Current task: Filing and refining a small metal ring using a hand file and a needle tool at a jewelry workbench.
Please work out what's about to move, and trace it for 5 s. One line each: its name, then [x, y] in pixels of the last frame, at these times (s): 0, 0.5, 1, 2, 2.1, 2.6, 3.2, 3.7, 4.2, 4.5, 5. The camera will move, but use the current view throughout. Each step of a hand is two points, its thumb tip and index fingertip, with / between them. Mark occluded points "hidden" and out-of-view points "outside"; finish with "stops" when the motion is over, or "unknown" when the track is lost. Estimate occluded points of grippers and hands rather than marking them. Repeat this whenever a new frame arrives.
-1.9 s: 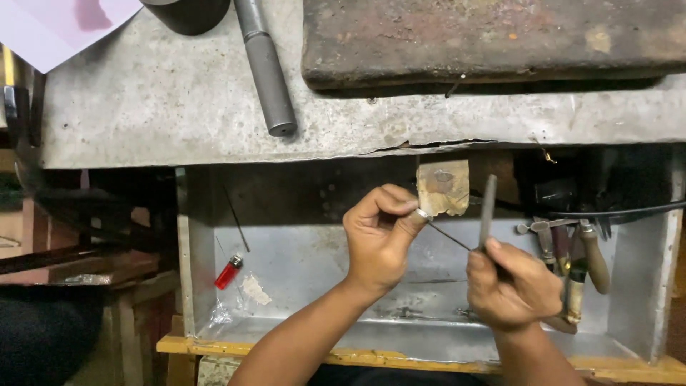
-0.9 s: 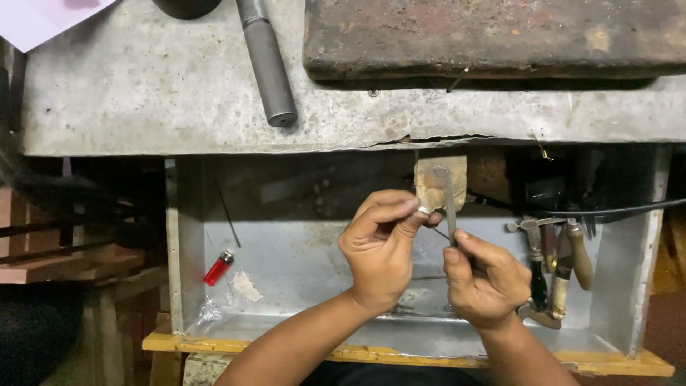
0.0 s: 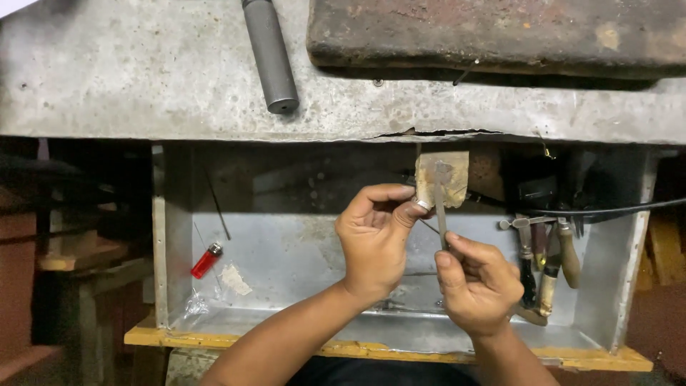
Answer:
small silver ring: [423, 204] [421, 204] [409, 216] [432, 236] [438, 237] [461, 242] [473, 246] [474, 244] [466, 244] stops
flat steel hand file: [442, 225] [437, 208] [449, 246] [448, 265] stops
left hand: [419, 202]/[410, 192] [412, 196]/[413, 208] [406, 211]/[401, 214] [432, 233]/[438, 231] [436, 236]/[443, 235] [462, 242]/[437, 248] [460, 235]/[470, 234] [471, 241]/[479, 231] [437, 258]/[447, 234] [437, 279]/[432, 259] [436, 279]/[430, 258]
right hand: [442, 256]/[452, 238] [440, 249]/[454, 233] [451, 267]/[459, 264] [482, 276]/[510, 246] [472, 318]/[524, 293] [466, 248]/[466, 235] [470, 257]/[468, 251] [470, 257]/[468, 249] [467, 257]/[467, 253] [461, 254]/[469, 249] [458, 257]/[491, 246]

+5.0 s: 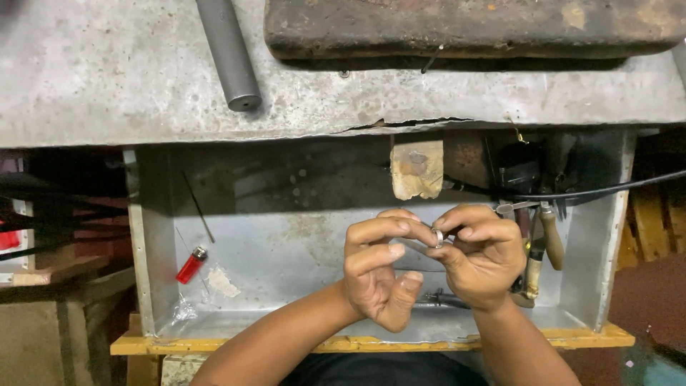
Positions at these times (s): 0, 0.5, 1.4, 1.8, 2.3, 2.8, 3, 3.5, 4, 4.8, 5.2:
left hand: [409, 275]/[400, 254] [407, 266]/[403, 246] [430, 245]/[444, 236] [426, 237]/[438, 234] [422, 235]/[435, 234] [427, 241]/[440, 237] [424, 241]/[439, 237] [422, 236]/[438, 235] [424, 249]/[434, 239] stops
right hand: [436, 250]/[468, 237] [432, 255]/[442, 230] [441, 242]/[458, 243] [437, 244]/[451, 242] [437, 244]/[449, 244] [438, 248]/[451, 247] [439, 249]/[452, 248] [436, 253]/[448, 251] [440, 253]/[451, 249] [435, 256]/[443, 247] [432, 256]/[443, 247]

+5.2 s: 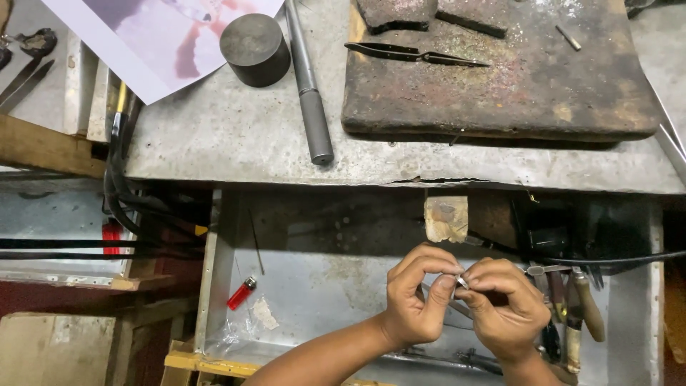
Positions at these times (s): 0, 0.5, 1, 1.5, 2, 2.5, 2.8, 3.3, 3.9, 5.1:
left hand: [450, 276]/[458, 272] [449, 276]/[457, 272] [450, 276]/[457, 272] [450, 276]/[457, 272] [459, 276]/[464, 270] [458, 278]/[465, 272] [460, 279]/[465, 275] [464, 283]/[466, 276] [464, 285]/[466, 279] [469, 289]/[466, 286]
right hand: [459, 291]/[469, 285] [461, 292]/[471, 286] [461, 292]/[471, 286] [463, 291]/[471, 285] [467, 286]/[479, 283] [470, 287]/[478, 279] [475, 284]/[476, 276] [477, 282]/[474, 274] [476, 281]/[474, 273] [480, 277]/[477, 274]

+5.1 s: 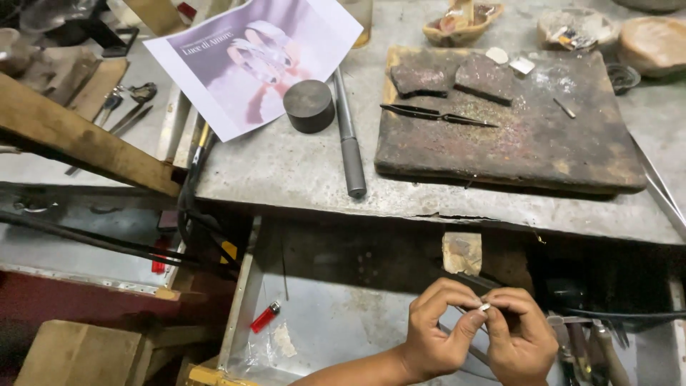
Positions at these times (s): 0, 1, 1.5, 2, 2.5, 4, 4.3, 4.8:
small silver ring: [485, 307] [484, 303] [477, 306] [479, 306] [478, 306] [489, 308] [485, 310] [465, 312]
left hand: [480, 309]/[478, 306] [225, 26]/[252, 15] [232, 28]/[259, 16] [236, 29]/[260, 18] [227, 26]/[253, 17] [445, 265]/[432, 244] [440, 302]/[447, 294] [460, 318]/[459, 298]
right hand: [492, 306]/[490, 304] [489, 301]/[489, 299] [481, 305]/[482, 300] [482, 305]/[483, 301] [481, 306]/[483, 300] [497, 302]/[495, 304] [493, 308]/[493, 308] [475, 310]/[477, 310]

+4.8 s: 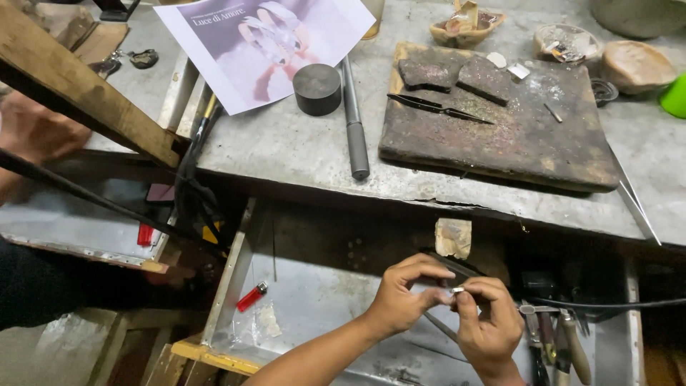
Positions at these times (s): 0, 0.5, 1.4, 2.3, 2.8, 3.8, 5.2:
small silver ring: [457, 291] [446, 285] hidden [445, 277] stops
left hand: [453, 295]/[453, 278] [447, 289]/[446, 284] [418, 256]/[413, 266] [448, 281]/[443, 274] [448, 281]/[444, 275] [448, 282]/[445, 275] [447, 282]/[449, 272]
right hand: [466, 290]/[467, 290] [456, 291]/[455, 287] [413, 299]/[423, 258] [451, 281]/[448, 279] [451, 281]/[447, 281] [452, 283]/[449, 281] [452, 288]/[454, 286]

